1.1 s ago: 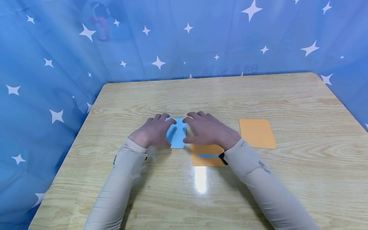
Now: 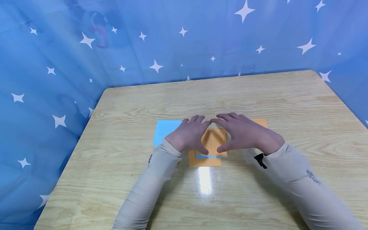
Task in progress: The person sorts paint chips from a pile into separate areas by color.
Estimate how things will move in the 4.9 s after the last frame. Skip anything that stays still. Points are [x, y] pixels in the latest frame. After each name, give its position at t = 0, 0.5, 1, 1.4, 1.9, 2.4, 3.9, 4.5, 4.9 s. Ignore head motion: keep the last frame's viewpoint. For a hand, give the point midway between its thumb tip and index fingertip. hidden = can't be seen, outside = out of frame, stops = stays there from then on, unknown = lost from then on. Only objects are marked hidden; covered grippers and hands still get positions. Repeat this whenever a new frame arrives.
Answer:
orange square paint chip: [212, 142] [212, 142] [212, 139] [212, 132] [210, 119] [212, 120] [258, 131] stops
left hand: [214, 138] [212, 143] [213, 142] [214, 135] [210, 126] [212, 126] [256, 137] [256, 141] [257, 140]
right hand: [219, 135] [219, 141] [219, 138] [220, 134] [218, 127] [220, 128] [262, 137] stops

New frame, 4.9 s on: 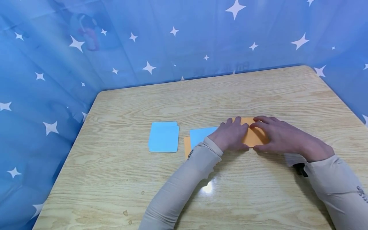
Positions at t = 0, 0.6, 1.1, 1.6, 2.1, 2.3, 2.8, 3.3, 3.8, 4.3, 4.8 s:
blue square paint chip: [205, 141] [205, 141] [205, 141] [205, 141] [206, 143] [205, 142] [206, 131] [204, 125] [202, 125] [187, 122] [164, 129]
left hand: [252, 139] [241, 133] [207, 135] [204, 145] [205, 144] [205, 143] [206, 136] [203, 130] [200, 130] [186, 130] [165, 133]
right hand: [256, 138] [250, 136] [224, 135] [210, 143] [211, 143] [212, 143] [216, 137] [216, 132] [213, 131] [199, 128] [174, 133]

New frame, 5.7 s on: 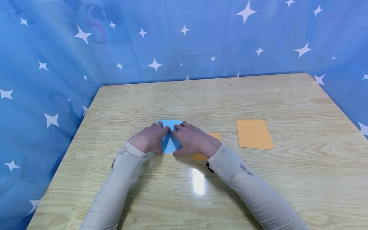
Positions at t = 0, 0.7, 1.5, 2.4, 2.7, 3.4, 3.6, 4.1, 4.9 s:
orange square paint chip: [206, 147] [206, 147] [206, 147] [210, 145] [212, 142] stops
left hand: [169, 142] [177, 135] [206, 126] [220, 142] [220, 142] [219, 143] stops
right hand: [176, 144] [185, 135] [222, 127] [224, 144] [221, 145] stops

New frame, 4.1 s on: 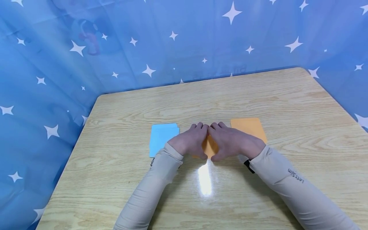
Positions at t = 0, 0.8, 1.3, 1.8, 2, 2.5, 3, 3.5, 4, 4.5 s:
orange square paint chip: [206, 144] [206, 144] [206, 143] [206, 132] [206, 127] [206, 121] [208, 120] [216, 118] [241, 116] [253, 120]
left hand: [213, 145] [212, 146] [212, 143] [210, 136] [208, 132] [208, 128] [208, 127] [216, 125] [240, 123] [253, 126]
right hand: [214, 146] [213, 147] [212, 146] [212, 137] [211, 133] unknown

